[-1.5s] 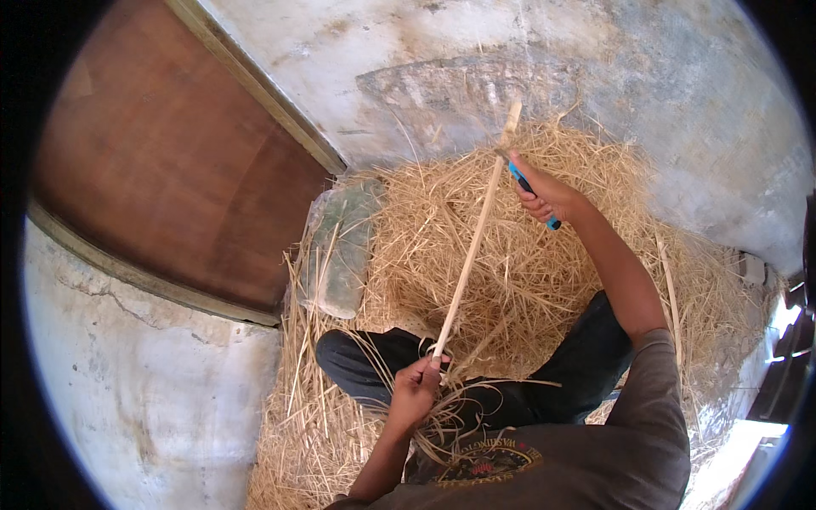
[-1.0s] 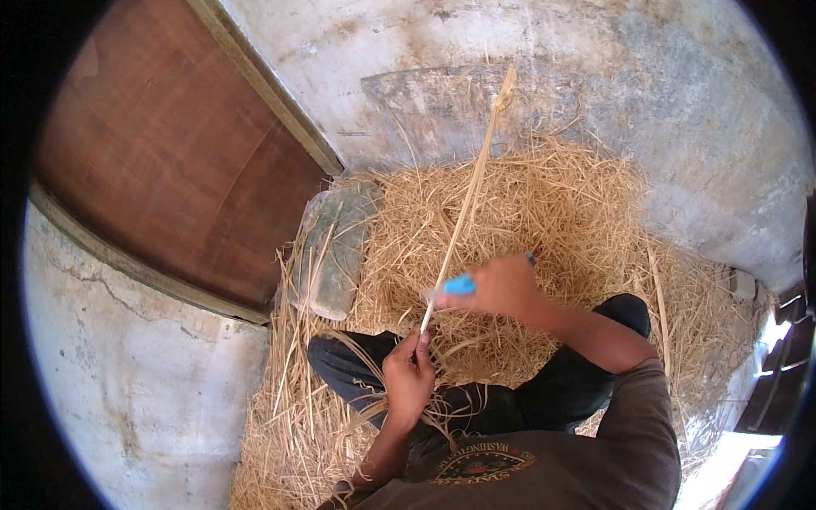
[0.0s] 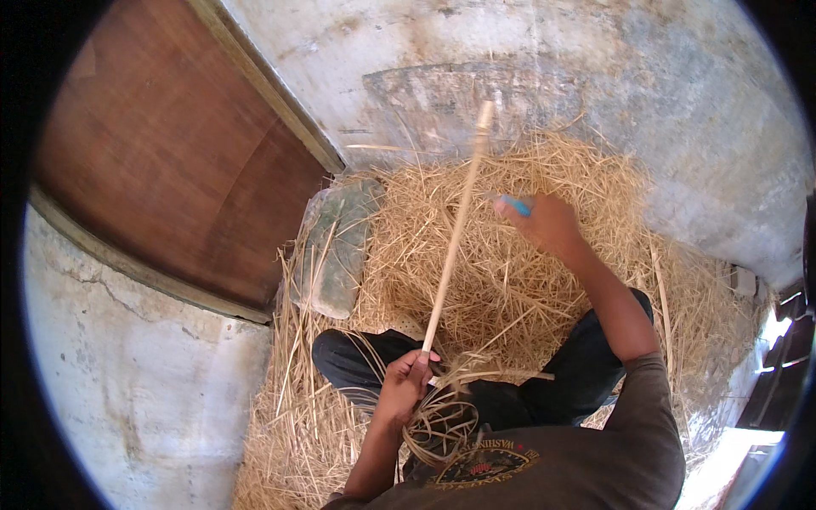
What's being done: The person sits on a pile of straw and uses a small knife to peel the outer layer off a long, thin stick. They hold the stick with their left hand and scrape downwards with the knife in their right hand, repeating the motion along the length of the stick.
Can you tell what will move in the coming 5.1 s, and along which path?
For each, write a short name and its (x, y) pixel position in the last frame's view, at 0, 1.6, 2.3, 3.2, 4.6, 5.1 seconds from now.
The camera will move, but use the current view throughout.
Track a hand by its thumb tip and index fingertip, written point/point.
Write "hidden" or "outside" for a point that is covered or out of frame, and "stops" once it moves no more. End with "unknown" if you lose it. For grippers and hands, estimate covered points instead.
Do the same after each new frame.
long thin bamboo strip: (458, 236) (495, 242) (465, 204) (512, 235) (464, 226) (486, 246)
blue utility knife: (516, 205) (536, 179) (477, 270) (547, 155) (482, 245) (525, 178)
left hand: (426, 355)/(438, 360) (454, 372)/(458, 389) (448, 349)/(455, 364) (473, 375)/(476, 390) (451, 358)/(456, 369) (455, 377)/(461, 387)
right hand: (493, 214)/(530, 229) (541, 153)/(548, 201) (465, 284)/(503, 256) (525, 157)/(557, 160) (464, 273)/(495, 244) (506, 182)/(537, 197)

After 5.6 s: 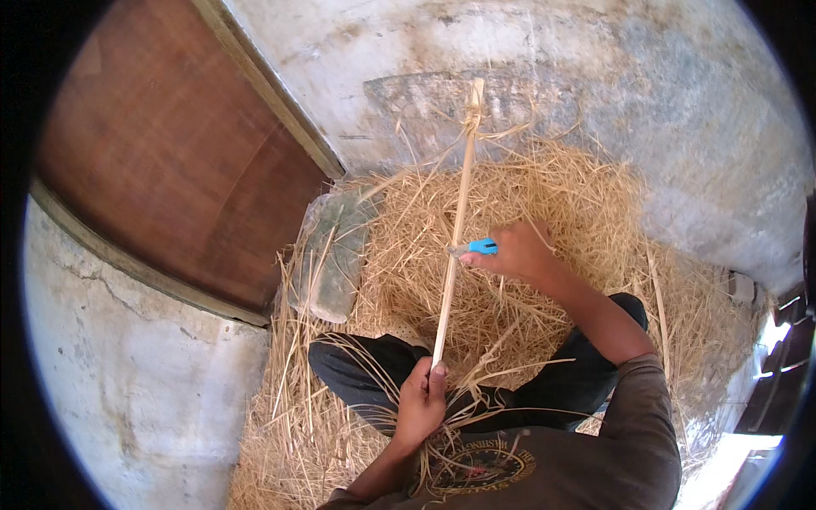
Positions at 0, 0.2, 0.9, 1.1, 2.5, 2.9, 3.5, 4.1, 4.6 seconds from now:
long thin bamboo strip: (458, 232) (452, 236) (447, 221) (457, 234) (452, 234) (448, 228) (475, 253) (459, 229) (453, 235)
blue utility knife: (483, 247) (471, 268) (460, 309) (480, 248) (472, 265) (461, 296) (502, 207) (460, 326) (461, 294)
left hand: (441, 367)/(445, 376) (440, 376)/(440, 382) (432, 366)/(435, 371) (437, 368)/(438, 373) (440, 367)/(447, 373) (438, 370)/(441, 376) (452, 391)/(452, 396) (434, 364)/(445, 375) (438, 368)/(444, 380)
right hand: (461, 274)/(499, 257) (457, 275)/(496, 259) (448, 322)/(491, 294) (454, 280)/(497, 266) (455, 294)/(493, 271) (450, 312)/(483, 279) (488, 211)/(521, 204) (451, 342)/(487, 312) (454, 302)/(488, 280)

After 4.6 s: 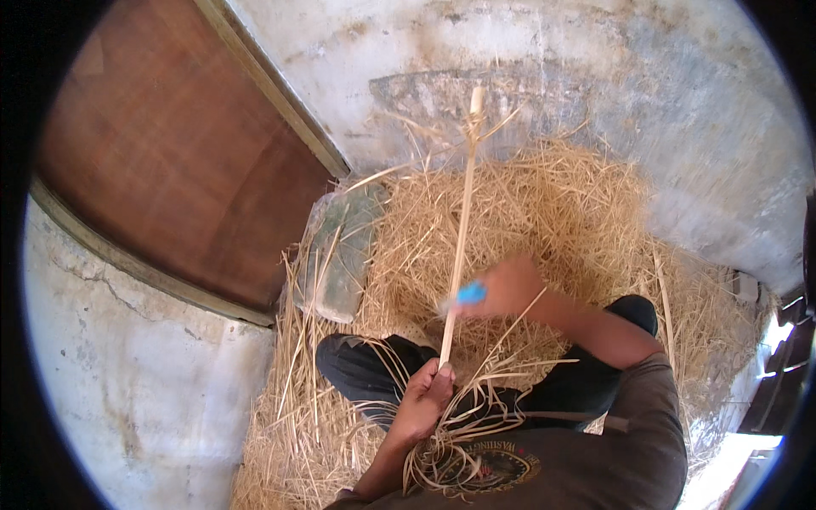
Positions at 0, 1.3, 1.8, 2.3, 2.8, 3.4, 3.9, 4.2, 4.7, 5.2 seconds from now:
long thin bamboo strip: (463, 236) (474, 231) (454, 248) (458, 240) (463, 235) (450, 227) (460, 226) (449, 220) (464, 260) (484, 265)
blue utility knife: (471, 295) (484, 261) (526, 208) (486, 233) (497, 223) (459, 320) (462, 304) (459, 289) (485, 235) (518, 187)
left hand: (448, 369)/(454, 382) (443, 371)/(449, 385) (440, 378)/(448, 387) (445, 374)/(448, 367) (446, 370)/(445, 369) (442, 373)/(440, 369) (442, 365)/(440, 354) (439, 356)/(435, 345) (445, 382)/(439, 367) (455, 392)/(447, 375)
right hand: (464, 303)/(497, 280) (473, 272)/(504, 255) (502, 211)/(526, 227) (462, 268)/(501, 253) (469, 257)/(506, 248) (449, 329)/(485, 302) (451, 329)/(488, 293) (448, 312)/(485, 280) (464, 260)/(503, 249) (499, 190)/(530, 204)

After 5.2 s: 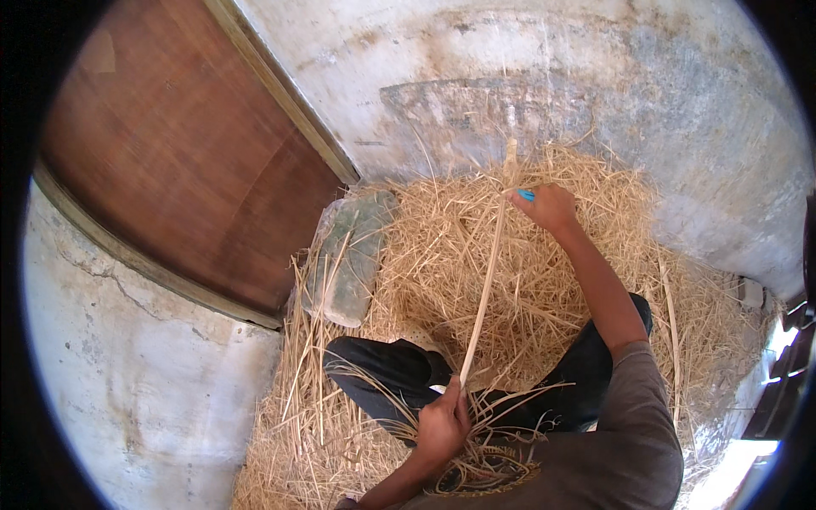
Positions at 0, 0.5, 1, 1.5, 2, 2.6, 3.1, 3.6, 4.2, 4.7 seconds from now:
long thin bamboo strip: (491, 270) (463, 233) (473, 240) (487, 247) (475, 259) (473, 250) (485, 271) (403, 234) (401, 65) (453, 119)
blue utility knife: (525, 195) (465, 326) (484, 254) (519, 208) (478, 278) (499, 229) (521, 214) (646, 308) (571, 432) (542, 465)
left hand: (461, 395)/(453, 378) (436, 368)/(428, 347) (451, 361)/(445, 342) (449, 361)/(445, 347) (441, 370)/(438, 352) (442, 354)/(437, 330) (442, 392)/(441, 377) (388, 360)/(394, 358) (387, 221)/(402, 222) (355, 221)/(357, 228)
right hand: (507, 198)/(537, 211) (455, 347)/(491, 316) (467, 275)/(509, 266) (489, 235)/(526, 238) (471, 283)/(511, 276) (480, 250)/(519, 248) (505, 216)/(532, 229) (628, 295)/(628, 304) (567, 448)/(572, 453) (578, 438)/(588, 446)

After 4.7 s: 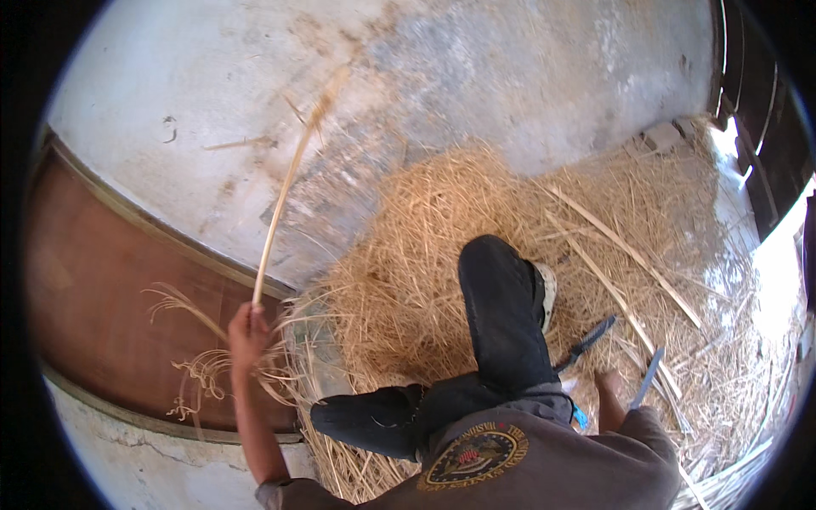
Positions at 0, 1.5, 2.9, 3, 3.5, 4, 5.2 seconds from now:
long thin bamboo strip: (275, 217) (267, 284) (310, 251) (309, 253) (302, 253) (307, 253) (316, 252)
long dark machete: (648, 377) (681, 281) (386, 285) (372, 270) (402, 299) (425, 316) (430, 313)
left hand: (255, 310)/(262, 315) (290, 288)/(288, 288) (316, 250)/(316, 249) (313, 250)/(314, 248) (309, 254)/(309, 254) (311, 250)/(312, 250) (320, 254)/(320, 254)
right hand: (594, 374)/(612, 373) (655, 326)/(663, 327) (409, 319)/(413, 317) (397, 313)/(400, 311) (420, 323)/(426, 319) (435, 339)/(437, 337) (450, 346)/(455, 346)

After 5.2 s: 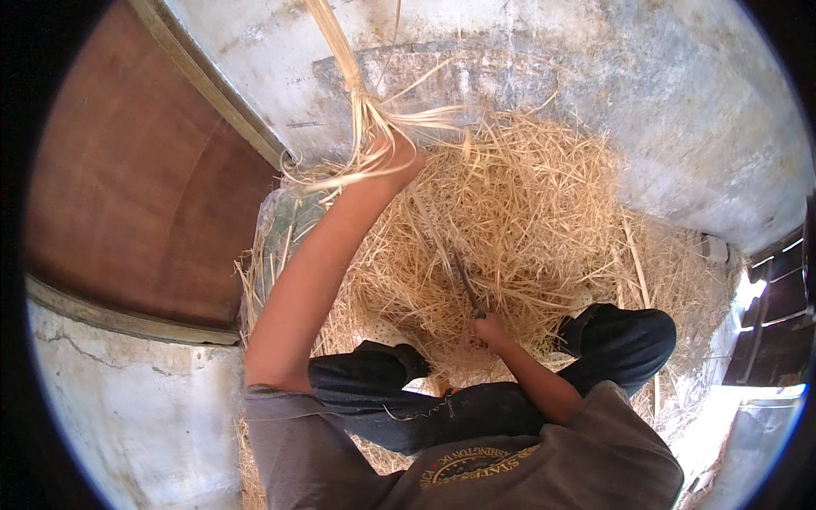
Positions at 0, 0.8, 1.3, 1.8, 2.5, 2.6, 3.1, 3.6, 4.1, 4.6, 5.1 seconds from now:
long thin bamboo strip: (393, 156) (366, 176) (367, 173) (396, 158) (391, 153) (389, 157) (377, 167) (313, 216) (342, 197) (356, 188) (340, 199)
long dark machete: (468, 283) (472, 256) (458, 291) (456, 269) (461, 268) (459, 265) (464, 295) (445, 221) (443, 242) (453, 267) (449, 285)
left hand: (398, 163)/(396, 162) (373, 192)/(366, 189) (369, 183)/(367, 180) (400, 159)/(393, 157) (408, 151)/(398, 149) (406, 148)/(396, 147) (397, 160)/(386, 160) (339, 222)/(335, 210) (359, 200)/(357, 185) (364, 201)/(363, 191) (333, 173)/(334, 168)
right hand: (469, 327)/(476, 329) (473, 318)/(474, 320) (460, 315)/(461, 313) (464, 295)/(467, 298) (463, 315)/(465, 318) (466, 313)/(468, 316) (468, 316)/(470, 320) (451, 308)/(455, 308) (449, 300)/(454, 304) (457, 306)/(459, 310) (459, 315)/(460, 317)

